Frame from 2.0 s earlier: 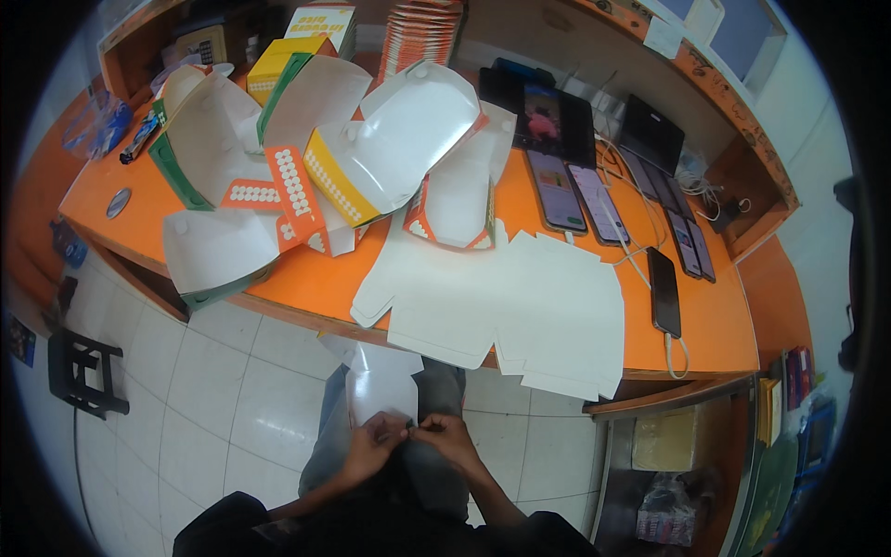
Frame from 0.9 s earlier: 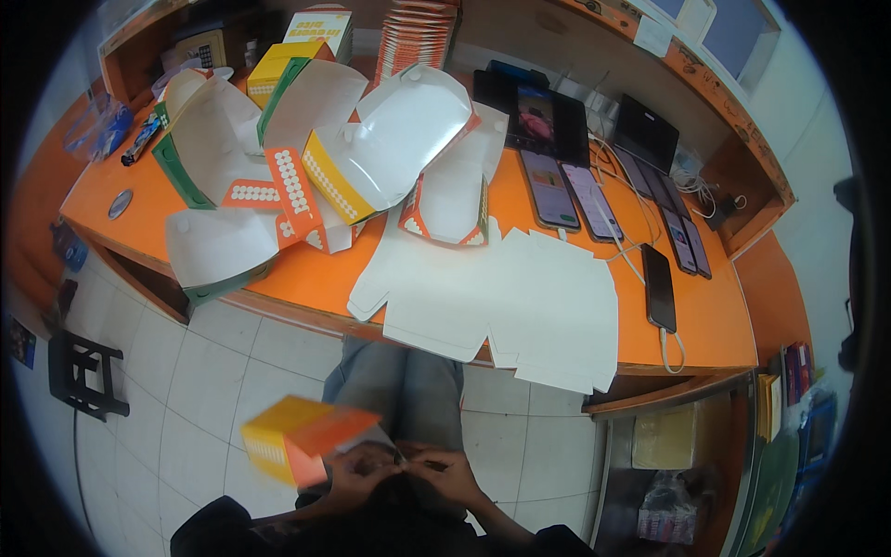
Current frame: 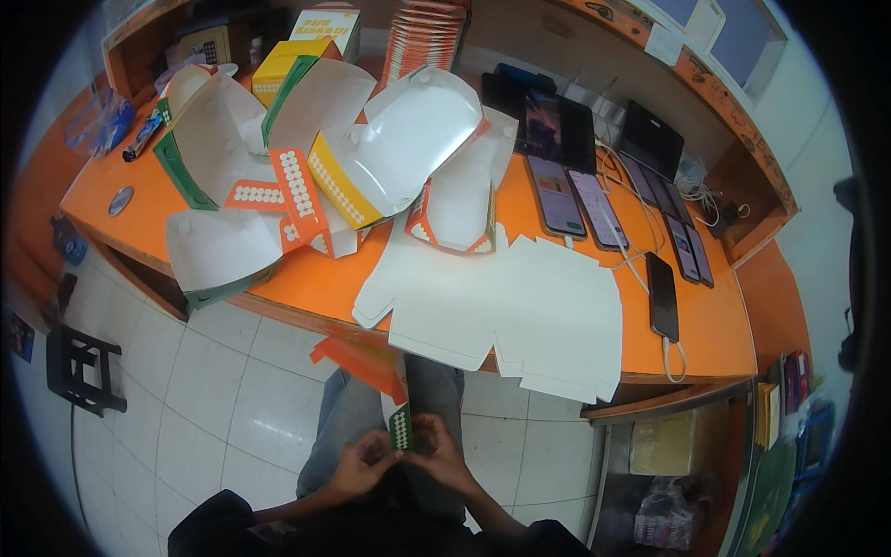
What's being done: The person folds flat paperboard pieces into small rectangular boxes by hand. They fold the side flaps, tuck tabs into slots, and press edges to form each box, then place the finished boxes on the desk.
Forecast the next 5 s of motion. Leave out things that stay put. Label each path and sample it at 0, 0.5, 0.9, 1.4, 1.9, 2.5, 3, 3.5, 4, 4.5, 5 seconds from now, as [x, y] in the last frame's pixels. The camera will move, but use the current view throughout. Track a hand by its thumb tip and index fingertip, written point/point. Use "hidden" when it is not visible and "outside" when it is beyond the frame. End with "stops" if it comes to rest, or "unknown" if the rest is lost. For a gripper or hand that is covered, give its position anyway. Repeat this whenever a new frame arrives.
yellow, green and orange paperboard box: [381, 387] [388, 389] [385, 390] [393, 410] [372, 414] [378, 404] [373, 418] [366, 422] [371, 422] [392, 434] [415, 419]
left hand: [399, 455]/[398, 442] [396, 445]/[394, 432] [401, 430]/[401, 418] [429, 464]/[414, 457] [421, 430]/[407, 410] [404, 423]/[403, 412] [412, 431]/[404, 410] [405, 425]/[402, 419] [403, 426]/[403, 416] [408, 426]/[409, 414] [381, 414]/[382, 409]
right hand: [396, 453]/[411, 419] [393, 447]/[417, 409] [397, 447]/[412, 406] [428, 418]/[433, 405] [412, 434]/[410, 423] [423, 424]/[426, 423] [417, 423]/[416, 418] [417, 425]/[411, 419] [412, 427]/[412, 423] [426, 414]/[434, 411] [441, 405]/[446, 410]

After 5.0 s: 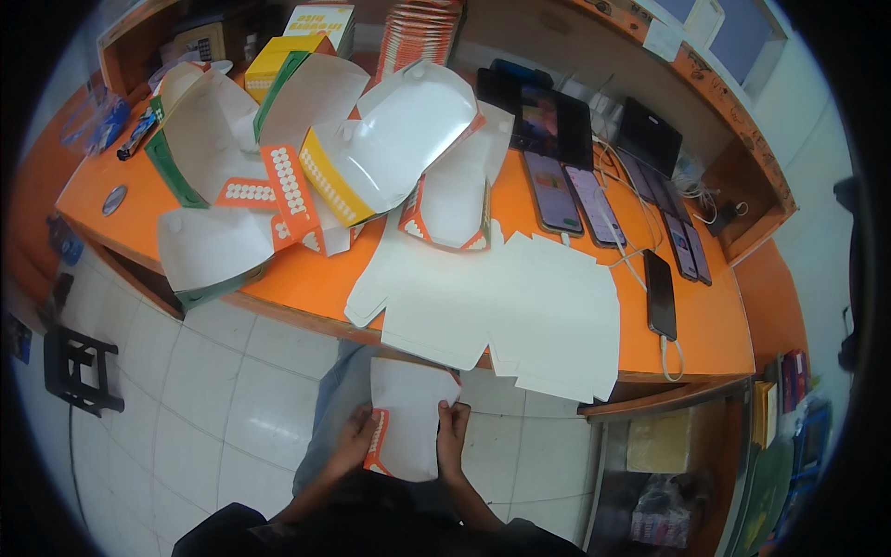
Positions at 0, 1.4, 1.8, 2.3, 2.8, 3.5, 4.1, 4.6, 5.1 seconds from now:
yellow, green and orange paperboard box: [411, 418] [398, 390] [391, 391] [398, 385] [439, 433] [428, 447] [279, 388] [349, 37] [393, 118]
left hand: [376, 413]/[377, 408] [385, 432]/[383, 400] [382, 429]/[379, 396] [381, 423]/[385, 409] [409, 454]/[408, 434] [404, 466]/[397, 414] [249, 406]/[202, 357] [353, 79]/[293, 28] [366, 143]/[362, 87]
right hand: [437, 404]/[442, 409] [411, 428]/[424, 398] [409, 428]/[410, 405] [415, 428]/[419, 420] [496, 419]/[488, 404] [440, 444]/[434, 421] [492, 475]/[451, 418] [460, 478]/[425, 436] [459, 473]/[432, 437]

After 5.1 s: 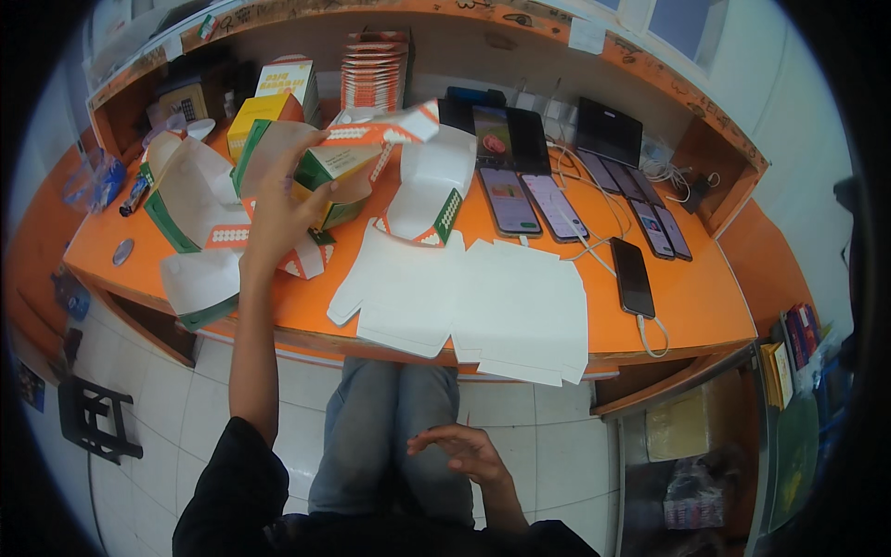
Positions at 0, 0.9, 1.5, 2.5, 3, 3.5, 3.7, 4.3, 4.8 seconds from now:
yellow, green and orange paperboard box: [351, 160] [383, 427] [252, 407] [273, 385] [292, 368] [326, 361] [341, 368] [341, 319] [344, 334]
yellow, green and orange paperboard box: [359, 195] [359, 195] [359, 195] [297, 389] [339, 385] [436, 253] [362, 247] stops
left hand: [332, 184]/[322, 138] [342, 492]/[268, 436] [214, 459]/[231, 397] [334, 467]/[264, 328] [306, 434]/[269, 318] [252, 385]/[266, 295] [284, 392]/[292, 299] [384, 424]/[321, 286] [384, 362]/[386, 361]
right hand: [451, 466]/[422, 435] [414, 448]/[419, 378] [325, 265]/[328, 217] [305, 465]/[292, 430] [378, 445]/[366, 419] [444, 264]/[449, 218] [421, 322]/[423, 280] [434, 372]/[436, 358] [430, 349]/[428, 332]

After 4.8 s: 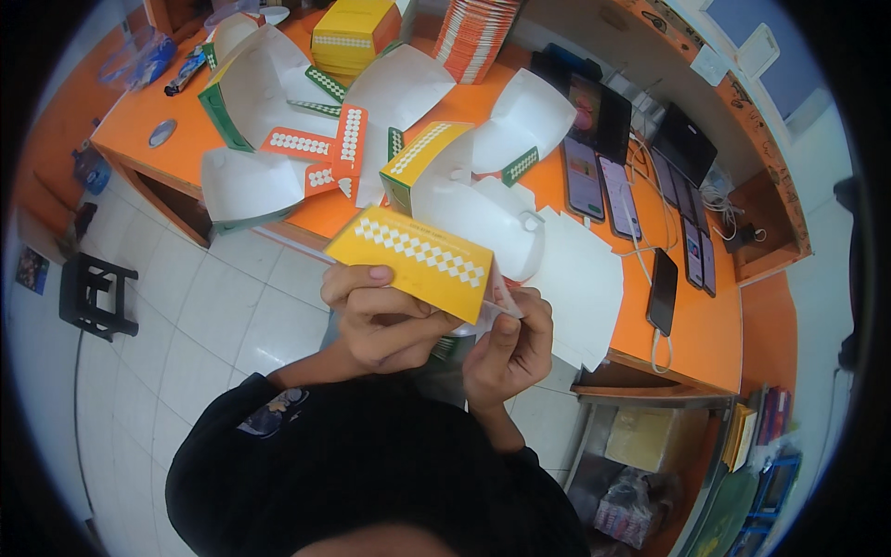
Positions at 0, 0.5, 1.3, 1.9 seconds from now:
yellow, green and orange paperboard box: [418, 276] [405, 269] [417, 302] [394, 305]
left hand: [446, 310]/[456, 314] [437, 313]/[437, 303] [418, 377]/[447, 368] [362, 263]/[350, 213]
right hand: [502, 315]/[501, 296] [461, 307]/[476, 301] [436, 369]/[484, 304] [439, 313]/[466, 266]

